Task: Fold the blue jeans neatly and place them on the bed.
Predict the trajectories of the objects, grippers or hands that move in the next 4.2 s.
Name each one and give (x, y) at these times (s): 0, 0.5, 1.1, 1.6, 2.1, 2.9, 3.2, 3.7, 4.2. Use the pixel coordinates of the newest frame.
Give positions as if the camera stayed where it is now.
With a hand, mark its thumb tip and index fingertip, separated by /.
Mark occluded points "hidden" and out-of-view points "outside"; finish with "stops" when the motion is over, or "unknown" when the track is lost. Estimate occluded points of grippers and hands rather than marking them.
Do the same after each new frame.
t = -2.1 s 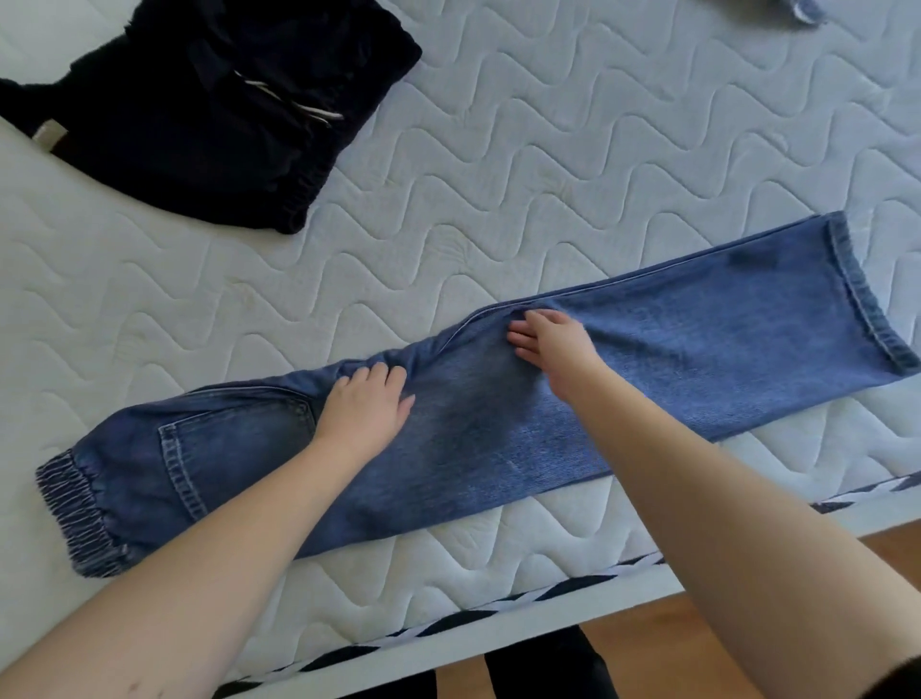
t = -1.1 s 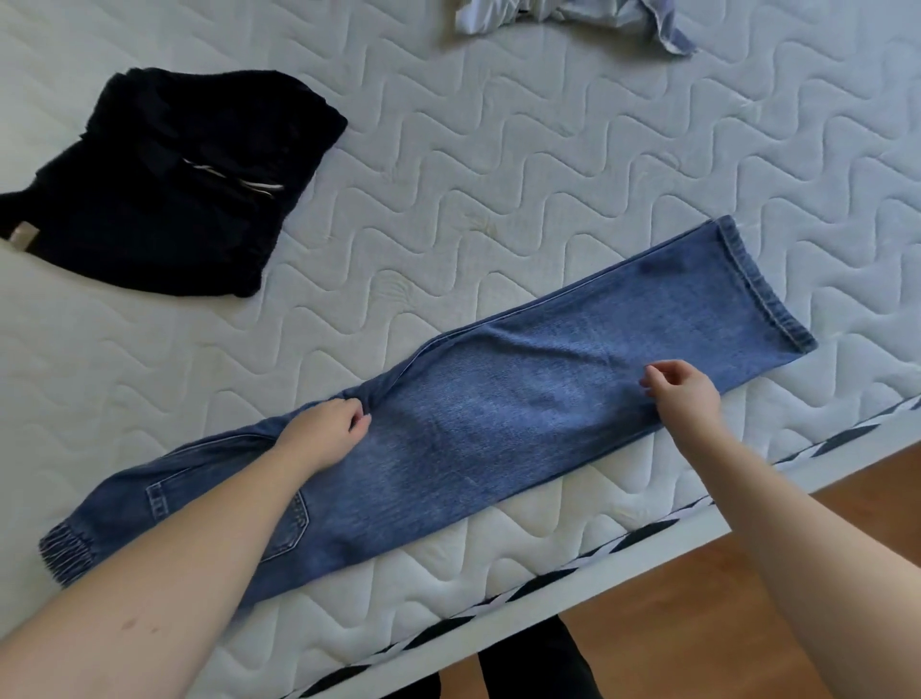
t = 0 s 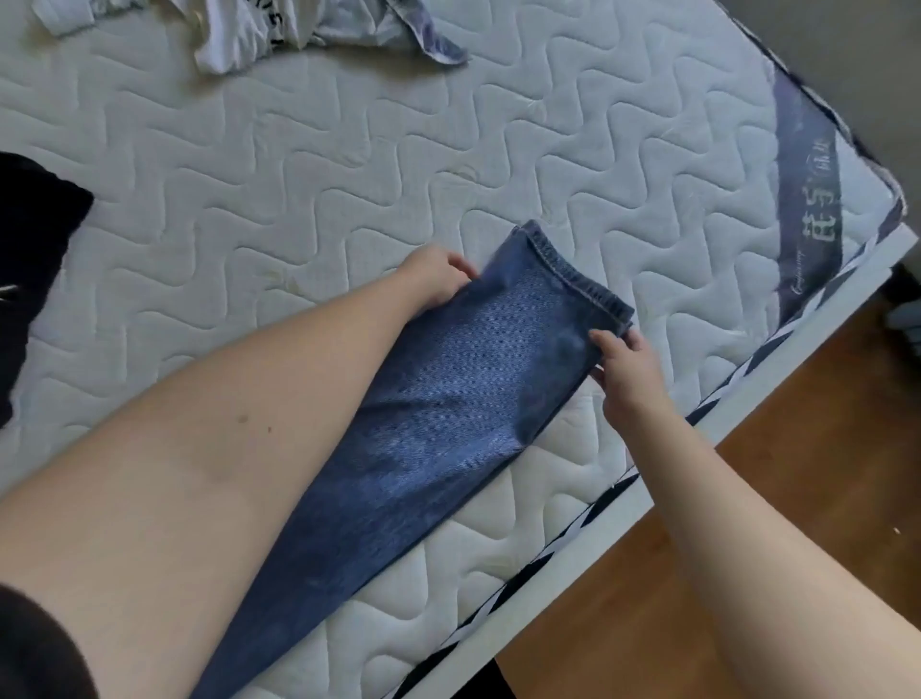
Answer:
blue jeans: (396, 447) (353, 469) (255, 542) (250, 544) (254, 541) (251, 543) (253, 548) (238, 549) (189, 594)
left hand: (460, 283)/(474, 287) (353, 214)/(389, 286) (135, 450)/(133, 451) (139, 535)/(108, 522) (134, 529)/(117, 516) (152, 532)/(129, 496) (169, 539)/(151, 477) (153, 584)/(120, 538) (149, 583)/(121, 536)
right hand: (590, 334)/(591, 322) (416, 421)/(396, 397) (183, 621)/(165, 593) (213, 683)/(197, 630) (269, 655)/(230, 618) (326, 665)/(270, 619) (297, 594)/(280, 560) (355, 441)/(379, 427) (120, 607)/(108, 591)

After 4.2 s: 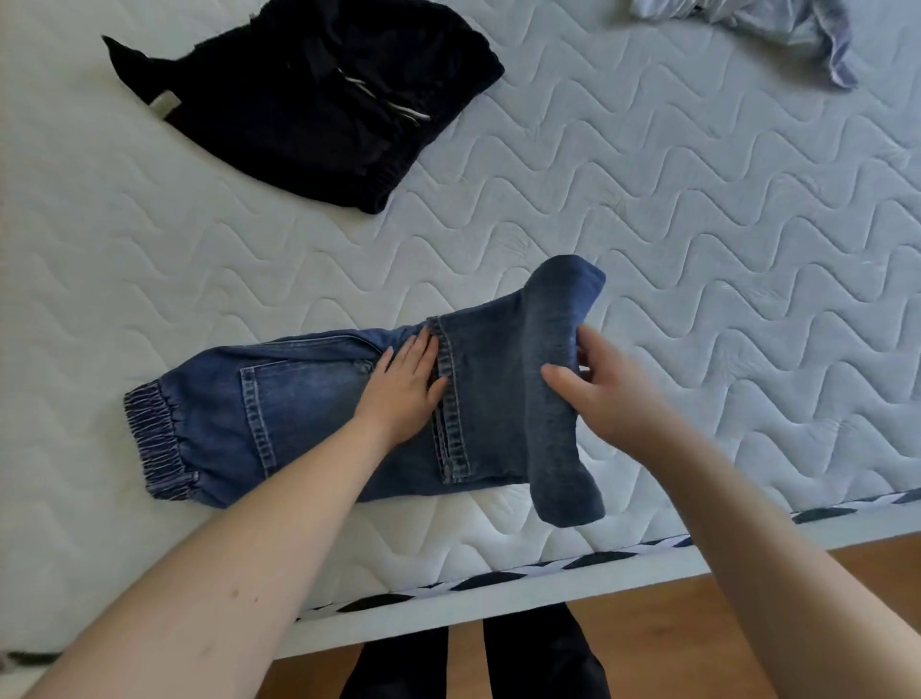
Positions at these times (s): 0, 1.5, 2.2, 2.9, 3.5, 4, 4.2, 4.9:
blue jeans: (396, 411) (241, 430) (265, 438) (251, 438) (247, 442) (206, 357) (173, 275) (291, 399)
left hand: (442, 376)/(430, 333) (206, 423)/(208, 410) (168, 462)/(172, 451) (170, 406)/(169, 411) (159, 392)/(185, 398) (110, 360)/(101, 322) (72, 336)/(49, 293) (184, 462)/(183, 439)
right hand: (547, 362)/(543, 348) (306, 367)/(286, 367) (354, 351)/(396, 344) (352, 352)/(371, 352) (336, 358)/(371, 356) (368, 302)/(366, 280) (394, 277)/(376, 229) (444, 392)/(442, 372)

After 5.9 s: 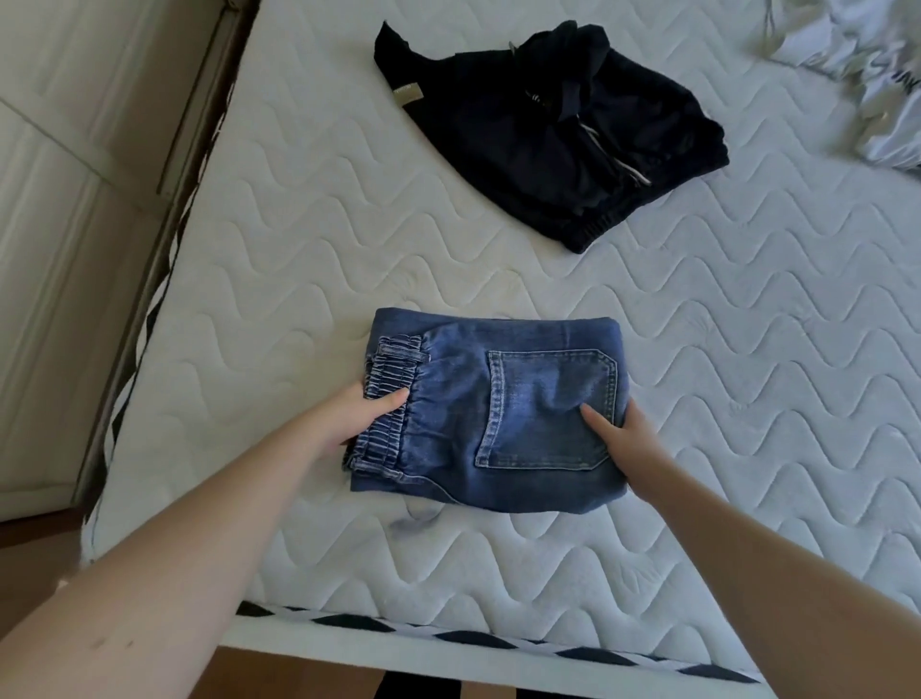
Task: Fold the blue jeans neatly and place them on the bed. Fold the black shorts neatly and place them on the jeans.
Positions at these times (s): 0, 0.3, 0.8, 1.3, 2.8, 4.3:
blue jeans: (489, 411) (454, 416) (323, 444) (301, 469) (299, 458) (299, 458)
black shorts: (558, 133) (558, 133) (558, 133) (558, 133) (558, 133) (620, 325)
left hand: (415, 390)/(410, 382) (357, 396)/(353, 380) (197, 425)/(199, 409) (179, 495)/(178, 478) (567, 267)/(573, 227) (664, 465)/(660, 393)
right hand: (578, 402)/(589, 394) (562, 406)/(563, 401) (434, 431)/(429, 430) (371, 526)/(406, 470) (603, 283)/(618, 239) (756, 460)/(742, 434)

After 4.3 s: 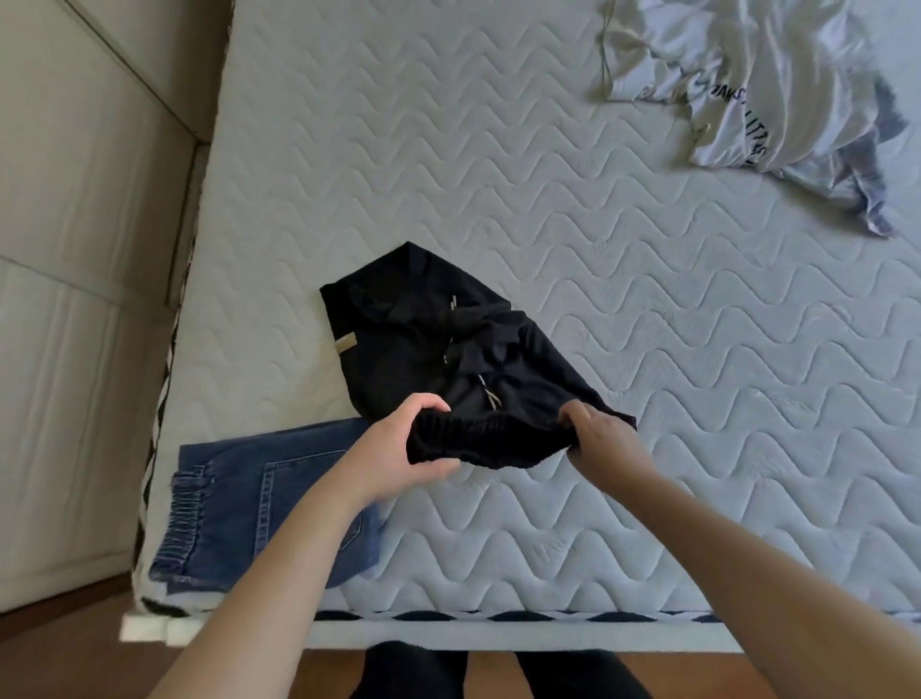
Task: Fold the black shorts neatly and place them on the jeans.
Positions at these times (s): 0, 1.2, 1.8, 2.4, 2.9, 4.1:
black shorts: (460, 360) (570, 620) outside (734, 646) (626, 578) (670, 556)
left hand: (453, 460)/(449, 412) outside unknown
right hand: (578, 441)/(565, 423) outside outside outside outside outside/(883, 519)

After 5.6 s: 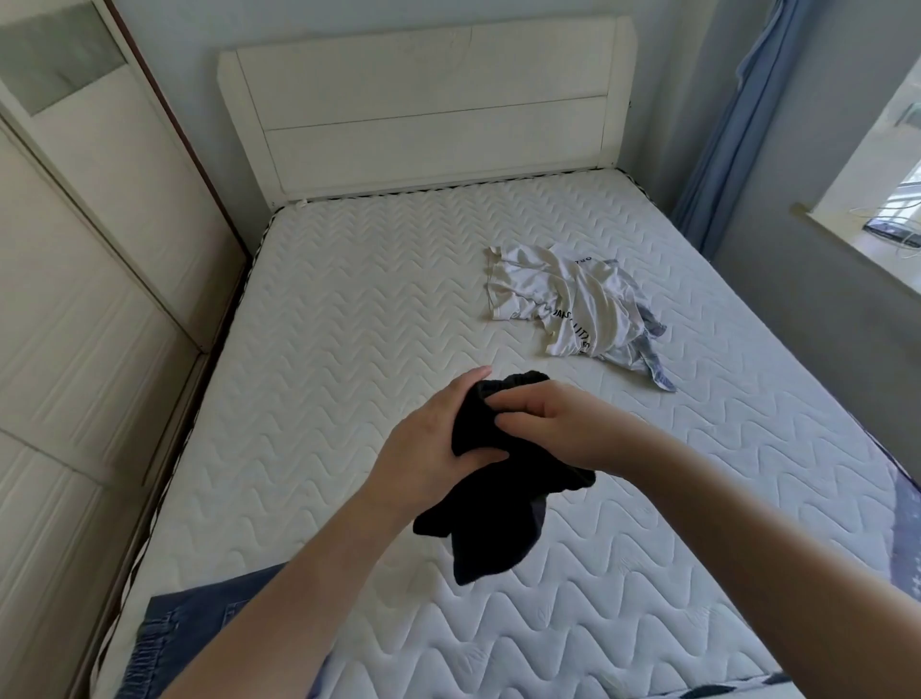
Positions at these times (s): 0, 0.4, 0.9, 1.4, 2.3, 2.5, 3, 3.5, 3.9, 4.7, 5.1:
black shorts: (497, 483) (442, 483) (465, 496) (466, 489) (509, 489) (488, 492) (481, 490) (518, 508) (536, 459) (522, 505) (516, 506)
left hand: (508, 450)/(493, 367) (458, 433)/(455, 389) (439, 452)/(428, 414) (426, 438)/(406, 400) (504, 413)/(510, 388) (486, 405)/(502, 381) (436, 422)/(457, 394) (412, 453)/(422, 424) (414, 415)/(437, 391) (409, 596)/(424, 572) (410, 597)/(422, 572)
right hand: (500, 417)/(482, 433) (528, 502)/(519, 438) (530, 443)/(516, 425) (524, 432)/(530, 417) (519, 442)/(519, 387) (526, 505)/(525, 485) (561, 540)/(563, 543) (622, 515)/(624, 527) (645, 443)/(627, 442) (596, 572)/(580, 557) (541, 577)/(548, 563)

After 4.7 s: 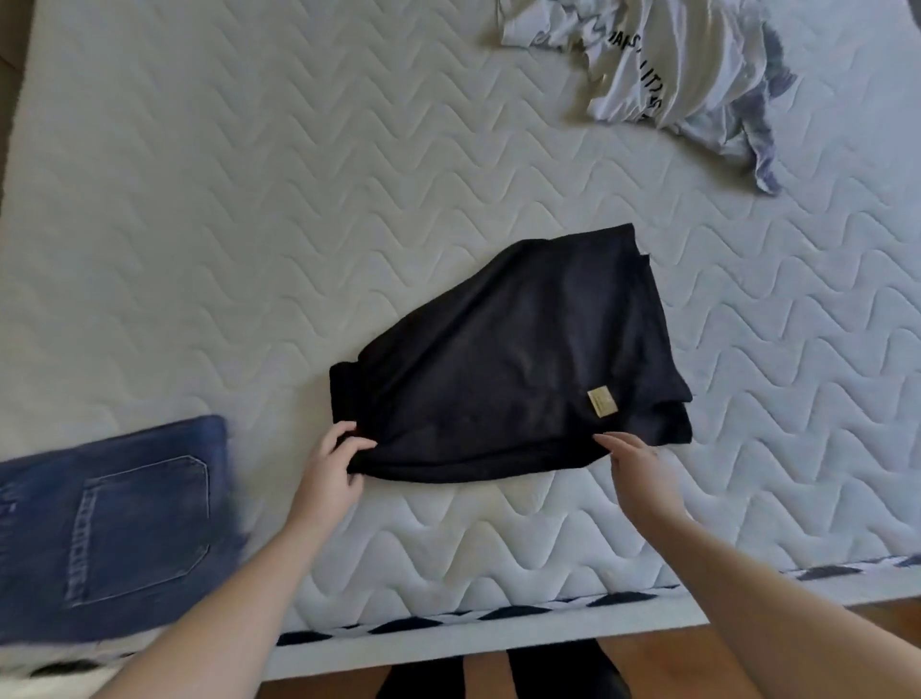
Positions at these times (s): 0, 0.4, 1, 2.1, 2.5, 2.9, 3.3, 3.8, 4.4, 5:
black shorts: (521, 360) (513, 361) (512, 370) (504, 370) (531, 374) (530, 378) (534, 378) (552, 392) stops
left hand: (351, 479)/(373, 449) (353, 477)/(371, 445) (360, 489)/(383, 458) (647, 425)/(645, 396) (664, 454)/(671, 446) (661, 465)/(673, 456) (669, 427)/(681, 416) (630, 307)/(637, 261) (641, 296)/(634, 258) (638, 304)/(659, 279)
right hand: (618, 458)/(596, 435) (539, 459)/(549, 437) (552, 449)/(562, 450) (683, 436)/(684, 439) (694, 447)/(691, 444) (713, 435)/(702, 435) (688, 440)/(699, 433) (685, 448)/(711, 439) (682, 436)/(698, 436) (680, 439)/(690, 443)

